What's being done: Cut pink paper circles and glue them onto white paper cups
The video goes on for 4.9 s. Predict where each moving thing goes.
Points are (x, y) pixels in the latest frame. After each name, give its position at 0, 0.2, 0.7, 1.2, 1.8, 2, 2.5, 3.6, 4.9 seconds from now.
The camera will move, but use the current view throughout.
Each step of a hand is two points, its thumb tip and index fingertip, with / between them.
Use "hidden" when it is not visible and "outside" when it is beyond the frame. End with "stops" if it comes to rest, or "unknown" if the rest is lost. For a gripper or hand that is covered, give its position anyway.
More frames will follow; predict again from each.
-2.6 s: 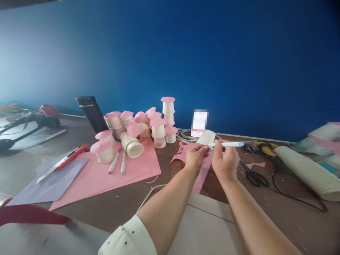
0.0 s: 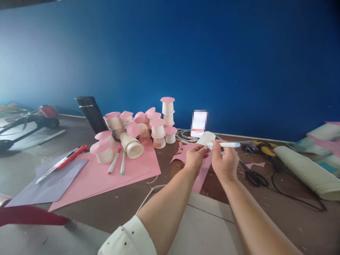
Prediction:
white marker with blue end: (226, 145) (228, 144) (229, 145) (228, 144) (227, 145) (230, 144) (232, 145) (235, 147) (227, 145)
left hand: (210, 145)/(208, 148) (210, 146)/(209, 148) (210, 144)/(208, 147) (208, 143)/(207, 145) (209, 144)/(208, 146) (209, 143)/(207, 145) (207, 142)/(205, 144) (203, 142)/(202, 143) (209, 144)/(209, 143)
right hand: (215, 142)/(213, 142) (215, 142)/(215, 142) (218, 142)/(216, 141) (217, 142)/(214, 142) (216, 142)/(214, 141) (218, 141)/(216, 142) (221, 142)/(218, 141) (227, 140)/(226, 137) (217, 142)/(214, 139)

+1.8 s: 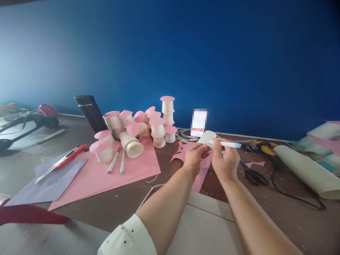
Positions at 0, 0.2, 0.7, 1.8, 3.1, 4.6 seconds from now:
white marker with blue end: (227, 144) (230, 143) (233, 144) (236, 146) (227, 144) (229, 143)
right hand: (216, 141)/(214, 140) (218, 140)/(216, 141) (221, 141)/(218, 140) (227, 139)/(226, 136) (217, 141)/(214, 138) (219, 140)/(217, 139)

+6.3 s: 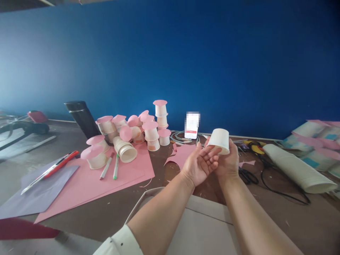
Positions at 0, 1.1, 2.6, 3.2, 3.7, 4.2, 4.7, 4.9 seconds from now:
white paper cup: (219, 140) (192, 138) (195, 139) stops
white marker with blue end: hidden (219, 145) (213, 148) (215, 148) stops
left hand: (200, 142)/(214, 146) (190, 142)/(191, 143) (192, 145)/(194, 145) (191, 145)/(194, 145) (192, 145)/(195, 146) stops
right hand: (228, 138)/(214, 137) (213, 140)/(212, 136) (205, 143)/(202, 139) (206, 143)/(205, 139) stops

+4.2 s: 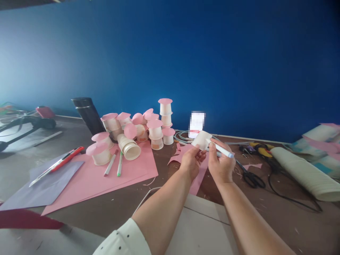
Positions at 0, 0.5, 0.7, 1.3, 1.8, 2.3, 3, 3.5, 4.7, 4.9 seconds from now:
white paper cup: (202, 140) (203, 140) (203, 140) (203, 140) (202, 140) (203, 140) (203, 140) (198, 138) stops
white marker with blue end: (222, 149) (222, 149) (223, 149) (223, 149) (223, 149) (223, 149) (226, 149) (229, 148) (222, 149) (222, 148)
left hand: (198, 145)/(201, 145) (199, 145)/(202, 145) (199, 145)/(201, 146) (198, 145)/(201, 145) (198, 145)/(200, 145) (200, 145)/(202, 145) (199, 145)/(201, 145) (194, 144)/(197, 144) (189, 144)/(194, 143) (190, 144)/(194, 143)
right hand: (212, 144)/(210, 139) (213, 144)/(212, 139) (213, 143)/(212, 139) (213, 143)/(212, 139) (213, 144)/(211, 140) (212, 144)/(211, 140) (216, 143)/(215, 138) (220, 141)/(219, 138) (213, 142)/(211, 141) (213, 142)/(212, 141)

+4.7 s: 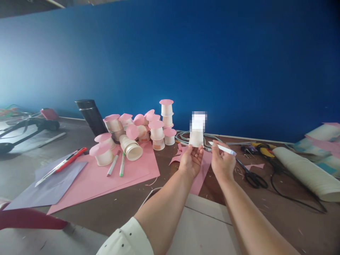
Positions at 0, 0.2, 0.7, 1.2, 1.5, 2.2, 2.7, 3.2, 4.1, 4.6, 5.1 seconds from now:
white paper cup: (197, 139) (197, 139) (207, 143) (210, 145) (206, 144) (198, 144) stops
white marker with blue end: (224, 149) (224, 149) (229, 152) (230, 153) (227, 151) (220, 152) stops
left hand: (191, 145)/(195, 143) (191, 145)/(195, 143) (198, 148)/(202, 148) (212, 150)/(212, 149) unknown
right hand: (214, 143)/(213, 142) (214, 143)/(213, 141) (219, 140)/(218, 141) (221, 140)/(216, 141) (221, 141)/(220, 138) (208, 145)/(208, 143) stops

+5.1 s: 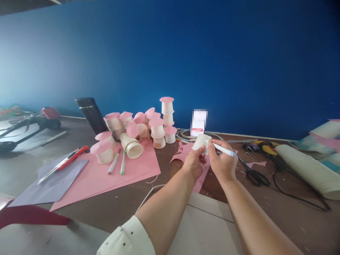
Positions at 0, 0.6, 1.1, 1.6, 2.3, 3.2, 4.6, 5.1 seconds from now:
right hand: (211, 142)/(210, 141) (211, 142)/(210, 141) (210, 143)/(209, 142) (218, 140)/(218, 138) (210, 143)/(210, 140) (209, 143)/(208, 142) (214, 140)/(213, 137) (211, 141)/(210, 142)

